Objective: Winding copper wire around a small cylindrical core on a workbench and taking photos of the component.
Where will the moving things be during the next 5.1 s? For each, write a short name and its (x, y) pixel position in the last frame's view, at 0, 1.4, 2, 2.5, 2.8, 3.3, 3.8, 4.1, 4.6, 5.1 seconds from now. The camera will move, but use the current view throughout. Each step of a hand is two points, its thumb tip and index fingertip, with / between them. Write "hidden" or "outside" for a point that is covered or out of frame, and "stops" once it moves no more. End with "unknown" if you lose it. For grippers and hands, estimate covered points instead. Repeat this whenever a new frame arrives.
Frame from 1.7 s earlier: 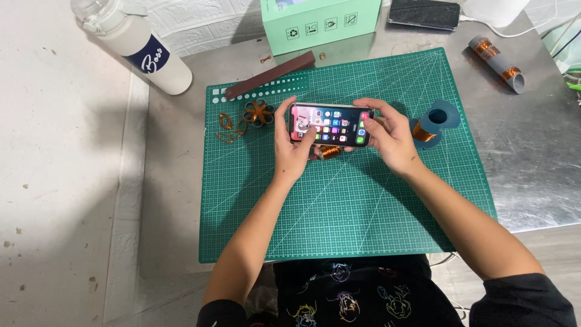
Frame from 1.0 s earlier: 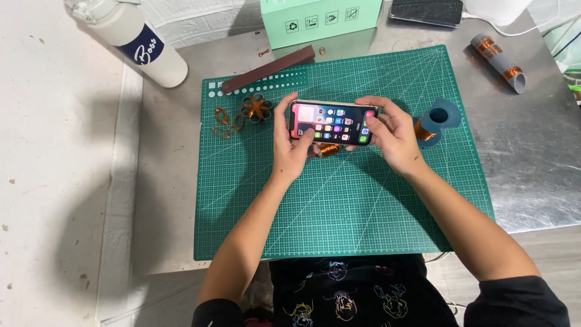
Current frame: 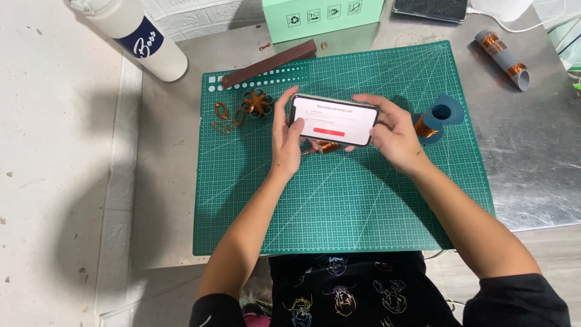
smartphone in clear case: (333, 120) (325, 124) (328, 129) (325, 132) (323, 134) (328, 131) (326, 136) (330, 136) stops
left hand: (299, 121)/(293, 88) (334, 142)/(294, 82) (319, 144)/(300, 83) (330, 140)/(301, 87) (331, 138)/(304, 90) (317, 137)/(310, 87) (326, 140)/(313, 97) (329, 153)/(317, 93) (330, 147)/(319, 96) (330, 158)/(318, 96)
right hand: (367, 131)/(352, 98) (338, 154)/(322, 135) (339, 154)/(324, 139) (333, 158)/(318, 144) (329, 163)/(314, 144) (340, 157)/(323, 145) (338, 164)/(318, 150) (338, 163)/(321, 150) (339, 163)/(322, 153) (340, 159)/(326, 152)

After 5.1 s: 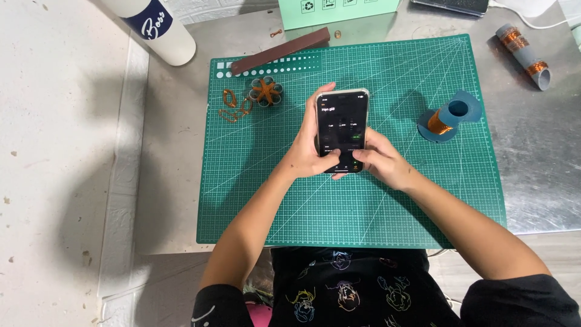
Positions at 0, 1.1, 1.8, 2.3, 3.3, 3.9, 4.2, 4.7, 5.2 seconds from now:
smartphone in clear case: (342, 131) (342, 132) (342, 133) (342, 132) (336, 131) (329, 113) stops
left hand: (340, 151)/(331, 86) (338, 140)/(332, 91) (340, 135)/(332, 90) (342, 138)/(333, 90) (325, 130)/(320, 81) (311, 120)/(292, 82) (308, 119)/(296, 80) (307, 113)/(286, 78) (304, 106)/(287, 87)
right hand: (350, 153)/(337, 145) (349, 154)/(333, 145) (351, 147)/(334, 142) (351, 143)/(332, 135) (361, 164)/(329, 120) (362, 146)/(351, 98) (362, 146)/(350, 98) (366, 138)/(356, 99) (363, 140)/(355, 100)

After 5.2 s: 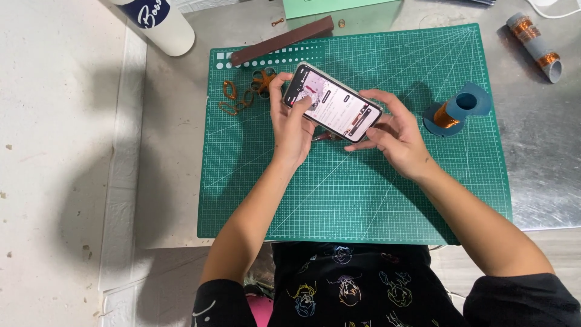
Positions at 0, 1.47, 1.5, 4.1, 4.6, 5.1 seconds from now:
smartphone in clear case: (332, 103) (341, 104) (341, 104) hidden outside outside
cylindrical core wound with copper wire: (327, 137) (327, 137) (327, 137) (327, 137) (327, 137) (347, 124)
left hand: (307, 98)/(290, 78) (325, 102)/(295, 85) (325, 101)/(295, 85) (351, 12)/outside (351, 16)/(345, 6) (358, 123)/(354, 107)

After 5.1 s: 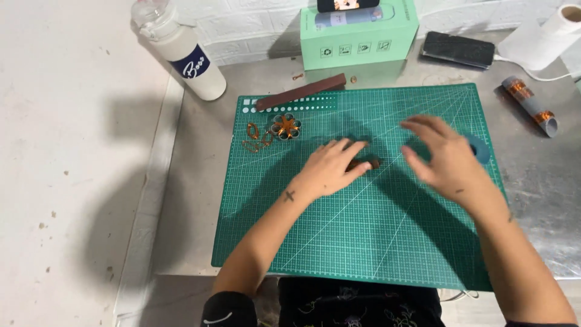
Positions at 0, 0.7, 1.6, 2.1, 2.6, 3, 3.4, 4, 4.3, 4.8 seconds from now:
cylindrical core wound with copper wire: (360, 165) (354, 165) (314, 135) (337, 152) (340, 161) (353, 175) (355, 179) (363, 196) (344, 165) (350, 193)
blue spool of copper wire: (478, 151) (478, 151) (478, 151) (478, 151) (478, 151) (478, 151) (478, 151) (448, 165) (430, 171) (411, 162)
left hand: (369, 164)/(365, 149) (361, 169)/(358, 158) (326, 133)/(327, 139) (349, 160)/(344, 156) (338, 172)/(340, 161) (341, 177)/(345, 168) (344, 178)/(350, 170) (345, 187)/(353, 182) (340, 174)/(341, 158) (334, 182)/(340, 181)
right hand: (400, 149)/(399, 125) (392, 167)/(382, 161) (381, 173)/(375, 166) (349, 194)/(351, 178) (361, 192)/(354, 191) (375, 178)/(368, 182) (370, 184)/(354, 171) (379, 167)/(374, 167) (365, 184)/(355, 182) (363, 176)/(361, 177)

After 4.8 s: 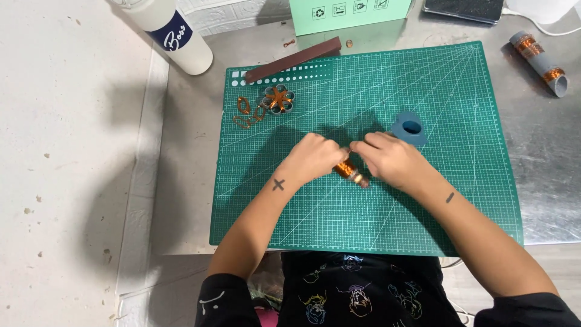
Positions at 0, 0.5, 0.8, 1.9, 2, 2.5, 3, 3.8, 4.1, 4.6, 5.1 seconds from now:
cylindrical core wound with copper wire: (346, 169) (340, 141) (333, 131) (181, 86) (152, 92) (285, 100) (319, 114) (361, 161) (336, 136) (371, 160) (337, 124)
blue spool of copper wire: (409, 133) (403, 130) (403, 130) (447, 138) (497, 117) (490, 113) (490, 113) (490, 113) (490, 113) (490, 113) (484, 116)
left hand: (329, 158)/(336, 157) (354, 156)/(351, 139) (352, 143)/(343, 129) (199, 78)/(191, 75) (170, 79)/(166, 92) (308, 98)/(298, 91) (334, 129)/(322, 133) (351, 172)/(357, 158) (328, 149)/(330, 137) (355, 160)/(362, 150) (325, 137)/(325, 123)
right hand: (359, 150)/(357, 151) (367, 149)/(373, 152) (355, 162)/(354, 135) (417, 142)/(449, 86) (444, 131)/(480, 76) (367, 136)/(378, 76) (357, 146)/(351, 144) (372, 135)/(369, 141) (351, 161)/(345, 162) (378, 129)/(373, 135) (351, 156)/(339, 153)

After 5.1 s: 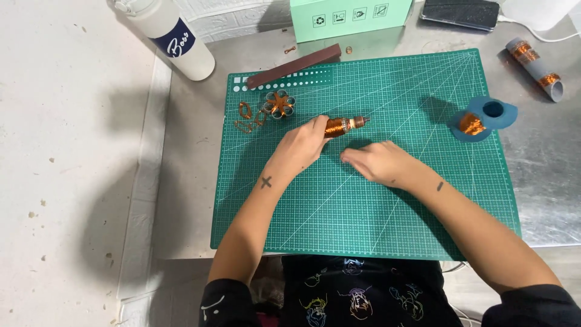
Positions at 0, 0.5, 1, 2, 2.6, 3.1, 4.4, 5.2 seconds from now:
cylindrical core wound with copper wire: (337, 127) (368, 161) (338, 130) (342, 139) (345, 151) (333, 122) (186, 86) (333, 122)
blue spool of copper wire: (481, 119) (467, 122) (439, 130) (415, 139) (405, 125) (404, 129) (454, 116) (471, 117)
left hand: (325, 140)/(325, 126) (353, 150)/(359, 146) (327, 141)/(329, 126) (323, 149)/(333, 137) (342, 167)/(347, 143) (335, 136)/(336, 121) (200, 90)/(190, 82) (336, 136)/(338, 118)
right hand: (351, 159)/(339, 156) (379, 127)/(371, 133) (353, 160)/(347, 164) (354, 154)/(349, 156) (370, 152)/(352, 146) (355, 163)/(347, 143) (455, 94)/(462, 123) (350, 156)/(352, 124)

